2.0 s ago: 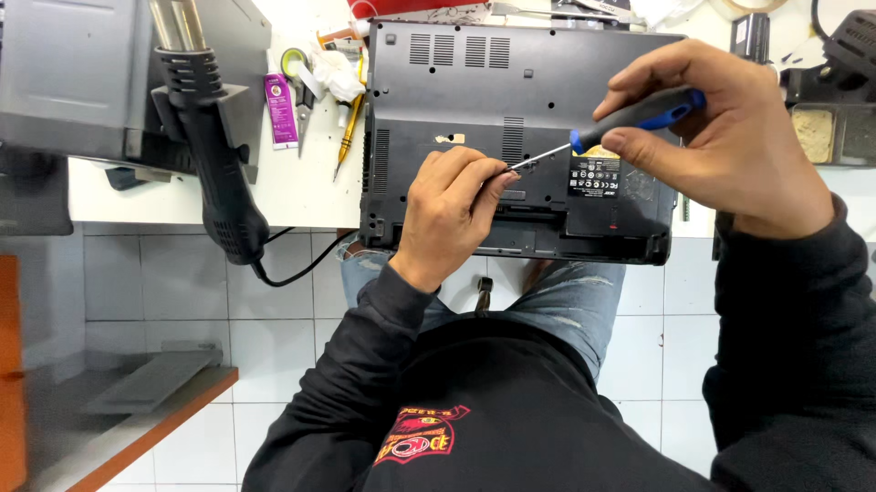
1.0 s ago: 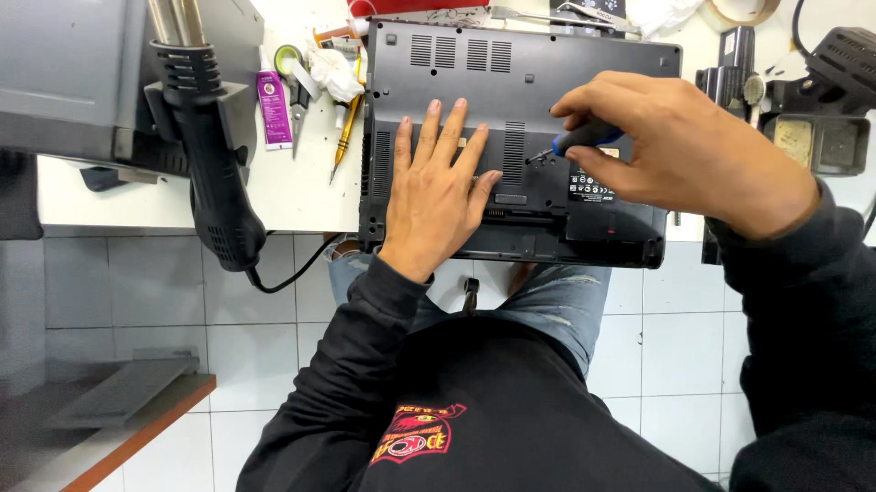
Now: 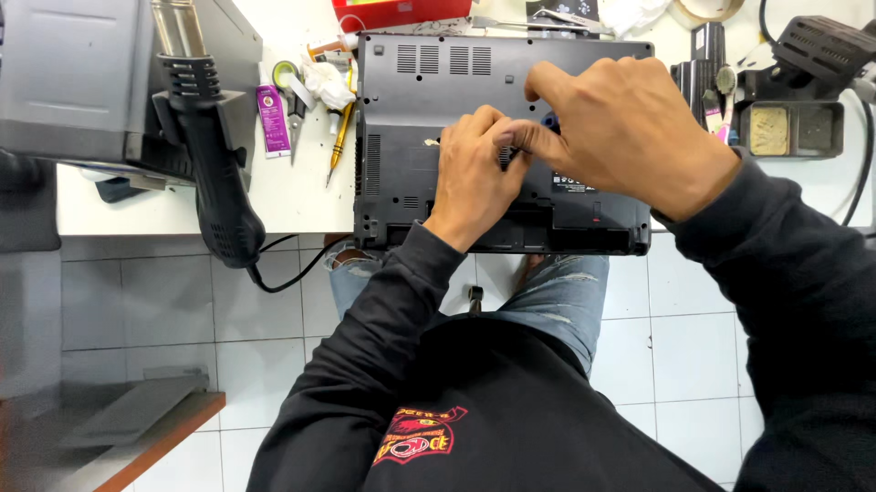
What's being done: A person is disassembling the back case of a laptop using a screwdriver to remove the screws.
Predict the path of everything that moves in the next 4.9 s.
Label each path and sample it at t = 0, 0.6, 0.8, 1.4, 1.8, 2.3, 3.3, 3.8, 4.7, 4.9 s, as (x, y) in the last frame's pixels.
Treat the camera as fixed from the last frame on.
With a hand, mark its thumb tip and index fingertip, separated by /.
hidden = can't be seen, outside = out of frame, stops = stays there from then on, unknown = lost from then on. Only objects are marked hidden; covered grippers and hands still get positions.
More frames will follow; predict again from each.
blue and black screwdriver: (550, 123) (540, 133) (556, 122) (528, 137) (525, 139) (661, 151) (689, 175) (659, 182) (677, 181) (700, 187)
left hand: (522, 149)/(518, 142) (518, 152)/(522, 151) (536, 152)/(523, 144) (523, 149)/(515, 150) (529, 143)/(515, 149) (562, 164)/(568, 149) (622, 162)/(619, 169) (571, 160)/(580, 159) (563, 164)/(571, 171) (581, 169)/(591, 170)
right hand: (505, 131)/(558, 100) (541, 153)/(519, 88) (534, 134)/(552, 113) (546, 139)/(533, 130) (535, 147)/(540, 133) (662, 158)/(687, 137) (693, 186)/(722, 174) (668, 189)/(692, 179) (694, 182)/(720, 175) (717, 185)/(746, 176)

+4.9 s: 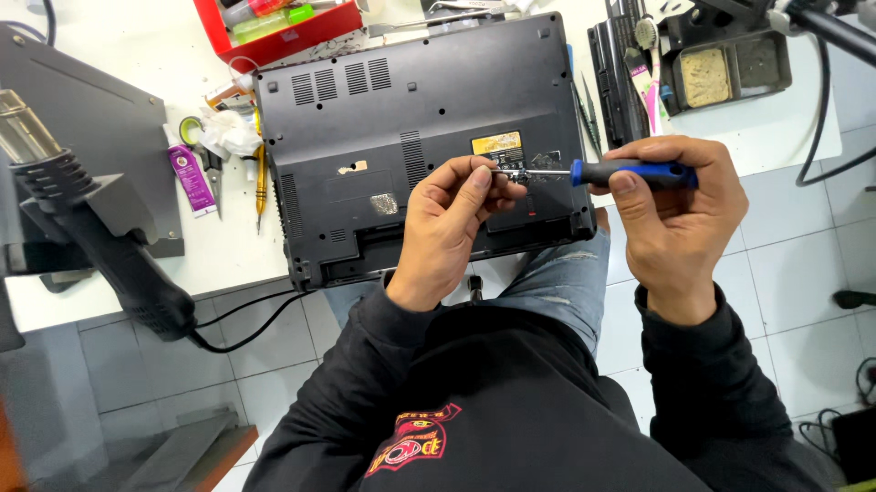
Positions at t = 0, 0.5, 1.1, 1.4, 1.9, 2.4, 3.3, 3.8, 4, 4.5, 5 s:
blue and black screwdriver: (600, 174) (738, 186) (686, 224) (682, 223) (650, 222) (634, 219) (629, 223) (625, 213) (628, 210) (615, 223) (676, 197)
left hand: (484, 174)/(496, 172) (541, 176)/(565, 158) (576, 210)/(588, 180) (579, 209)/(587, 180) (578, 208)/(593, 183) (615, 224)/(621, 220) (608, 224)/(606, 228) (609, 221)/(600, 228) (615, 222)/(604, 223) (612, 227)/(617, 204) (582, 221)/(610, 187)
right hand: (614, 170)/(644, 154) (751, 190)/(817, 167) (675, 225)/(691, 214) (672, 225)/(686, 212) (638, 236)/(642, 211) (636, 243)/(645, 179) (650, 234)/(637, 211) (635, 234)/(622, 176) (620, 227)/(642, 192) (629, 239)/(610, 213) (661, 210)/(664, 175)

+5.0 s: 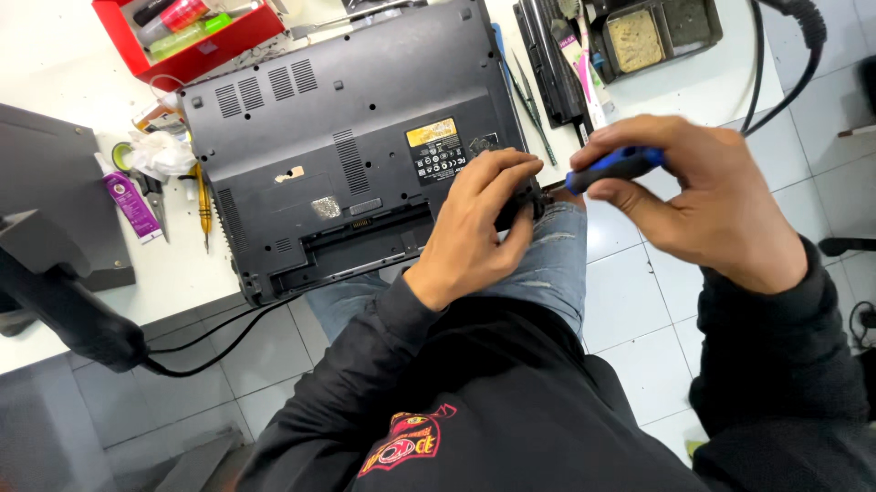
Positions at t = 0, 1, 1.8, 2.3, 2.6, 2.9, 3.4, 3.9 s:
blue and black screwdriver: (600, 171) (585, 149) (591, 130) (577, 135) (587, 134) (611, 127) (597, 160) (552, 183)
left hand: (520, 206)/(541, 168) (492, 175)/(500, 185) (455, 171)/(468, 172) (460, 174)/(475, 179) (453, 160)/(486, 159) (469, 161)/(480, 140) (511, 173)/(502, 133) (507, 174)/(503, 134)
right hand: (587, 186)/(584, 150) (591, 140)/(609, 98) (618, 104)/(639, 71) (602, 113)/(623, 77) (608, 104)/(632, 70) (634, 97)/(665, 51) (578, 157)/(609, 115) (534, 197)/(535, 169)

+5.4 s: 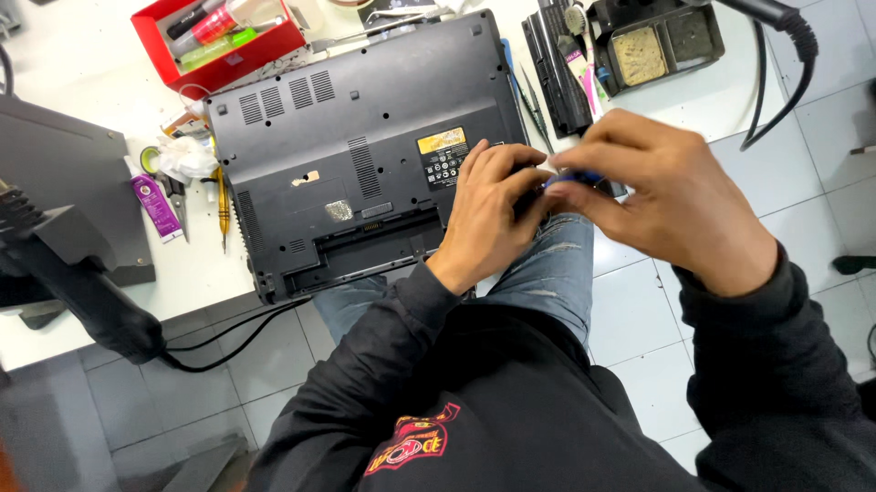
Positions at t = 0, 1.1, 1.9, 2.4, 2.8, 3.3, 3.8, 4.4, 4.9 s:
blue and black screwdriver: (564, 179) (564, 174) (555, 177) (560, 173) (560, 171) (562, 183) (558, 180) (552, 179) (544, 178)
left hand: (552, 192)/(552, 181) (540, 192)/(540, 190) (542, 192)/(536, 192) (551, 188)/(539, 188) (544, 187)/(537, 188) (541, 196)/(539, 191) (549, 194)/(538, 188) (547, 200)/(538, 182) (545, 196)/(536, 176)
right hand: (554, 192)/(556, 166) (538, 205)/(572, 150) (552, 201)/(534, 145) (541, 187)/(555, 160) (533, 188)/(564, 146) (549, 207)/(540, 143) (540, 195)/(555, 161) (554, 193)/(539, 167) (546, 191)/(536, 167)

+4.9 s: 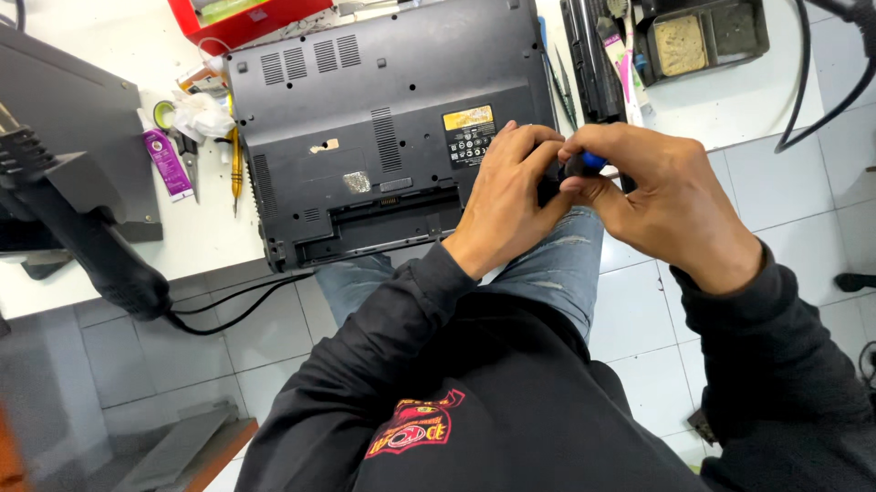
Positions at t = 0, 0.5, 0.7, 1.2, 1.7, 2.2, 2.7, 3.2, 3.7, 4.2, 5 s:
blue and black screwdriver: (575, 165) (587, 127) (549, 129) (466, 138) (425, 131) (326, 135) (361, 119) (400, 113) (485, 85) (460, 135) (431, 162)
left hand: (572, 184)/(565, 163) (513, 190)/(515, 156) (478, 177)/(479, 161) (403, 186)/(410, 192) (286, 192)/(289, 190) (273, 194)/(297, 204) (294, 176)/(317, 188) (332, 160)/(353, 179) (398, 179)/(395, 163) (399, 187)/(409, 173) (401, 190)/(409, 173)
right hand: (576, 178)/(571, 152) (604, 113)/(632, 68) (562, 118)/(587, 70) (483, 124)/(499, 83) (433, 111)/(444, 71) (343, 127)/(350, 73) (383, 109)/(396, 54) (421, 113)/(443, 62) (509, 72)/(536, 5) (455, 140)/(459, 93) (426, 178)/(413, 149)

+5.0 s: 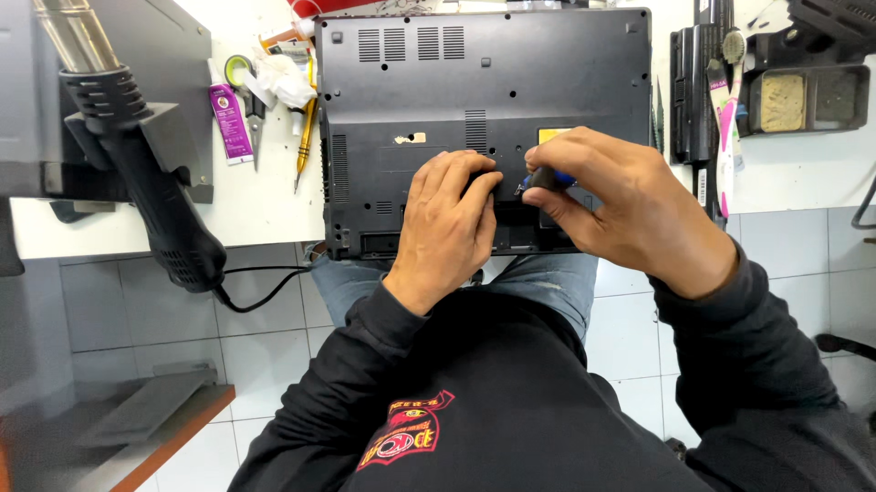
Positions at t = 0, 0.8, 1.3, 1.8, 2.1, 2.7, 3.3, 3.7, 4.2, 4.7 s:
blue and black screwdriver: (545, 179) (569, 167) (577, 129) (533, 116) (517, 124) (517, 114) (585, 35) (576, 40) (539, 47) (545, 44)
right hand: (530, 193)/(533, 163) (553, 184)/(564, 139) (566, 134)/(595, 82) (519, 125)/(533, 72) (506, 140)/(497, 109) (506, 134)/(500, 92) (574, 29)/outside (567, 33)/outside (517, 64)/(533, 24) (514, 67)/(544, 21)

